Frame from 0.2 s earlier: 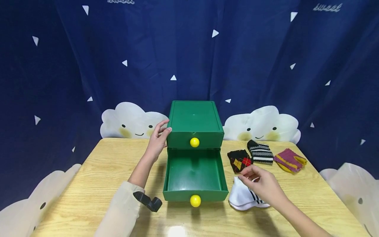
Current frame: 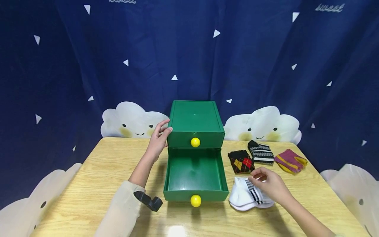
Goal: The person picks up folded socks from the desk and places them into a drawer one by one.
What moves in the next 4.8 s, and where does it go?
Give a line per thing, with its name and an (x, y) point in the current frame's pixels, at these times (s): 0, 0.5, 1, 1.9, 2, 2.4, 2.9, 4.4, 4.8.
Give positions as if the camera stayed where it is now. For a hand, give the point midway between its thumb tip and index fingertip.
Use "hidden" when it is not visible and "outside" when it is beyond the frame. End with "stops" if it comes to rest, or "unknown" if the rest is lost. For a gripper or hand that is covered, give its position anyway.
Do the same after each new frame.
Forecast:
white socks with black stripes: (251, 194) (251, 194) (251, 194) (252, 191) (253, 190) (256, 184) (256, 176) (234, 163) (219, 164)
right hand: (251, 177) (259, 180) (260, 185) (258, 178) (259, 177) (262, 170) (266, 163) (246, 150) (230, 151)

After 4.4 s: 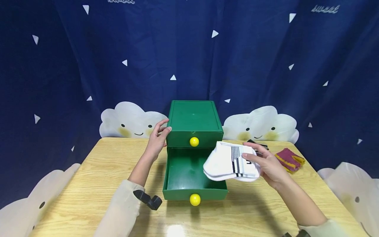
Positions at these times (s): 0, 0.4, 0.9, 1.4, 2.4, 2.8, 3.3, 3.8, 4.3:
white socks with black stripes: (232, 162) (218, 163) (203, 166) (192, 169) (190, 167) (190, 166) (189, 160) stops
right hand: (245, 149) (229, 150) (214, 152) (202, 157) (203, 156) (204, 156) (207, 149) (205, 150) (205, 155)

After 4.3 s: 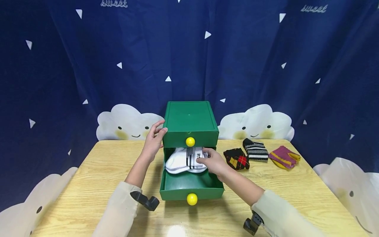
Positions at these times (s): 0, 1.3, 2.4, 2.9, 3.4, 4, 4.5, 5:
right hand: (202, 154) (245, 146) (245, 161) (243, 163) (243, 159) (246, 154) (250, 149) (249, 146)

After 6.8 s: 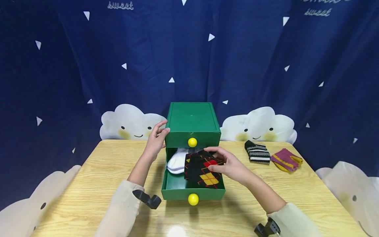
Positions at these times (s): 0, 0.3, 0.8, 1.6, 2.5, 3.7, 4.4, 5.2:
green drawer with yellow knob: (193, 188) (193, 188) (193, 188) (193, 188) (193, 188) (192, 187) (192, 177) (192, 169)
black, red and yellow argyle socks: (203, 169) (198, 174) (196, 177) (195, 177) (195, 171) stops
right hand: (207, 159) (201, 166) (199, 172) (201, 172) (202, 189) (195, 198) (195, 187) (195, 177)

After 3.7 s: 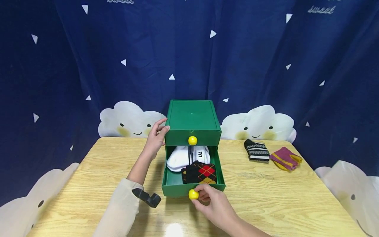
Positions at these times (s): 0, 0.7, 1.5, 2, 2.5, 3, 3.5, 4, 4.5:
green drawer with yellow knob: (193, 186) (193, 176) (193, 168) (193, 164) (193, 161) (192, 157) stops
right hand: (195, 197) (195, 185) (195, 176) (195, 172) (195, 167) (194, 160) (194, 156) (195, 158) (196, 166)

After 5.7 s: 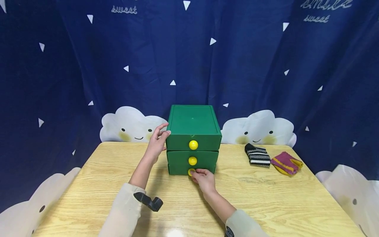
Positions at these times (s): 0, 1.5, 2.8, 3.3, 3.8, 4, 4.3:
green drawer with yellow knob: (191, 170) (193, 192) (194, 196) stops
right hand: (194, 171) (193, 210) (258, 164) (268, 162) stops

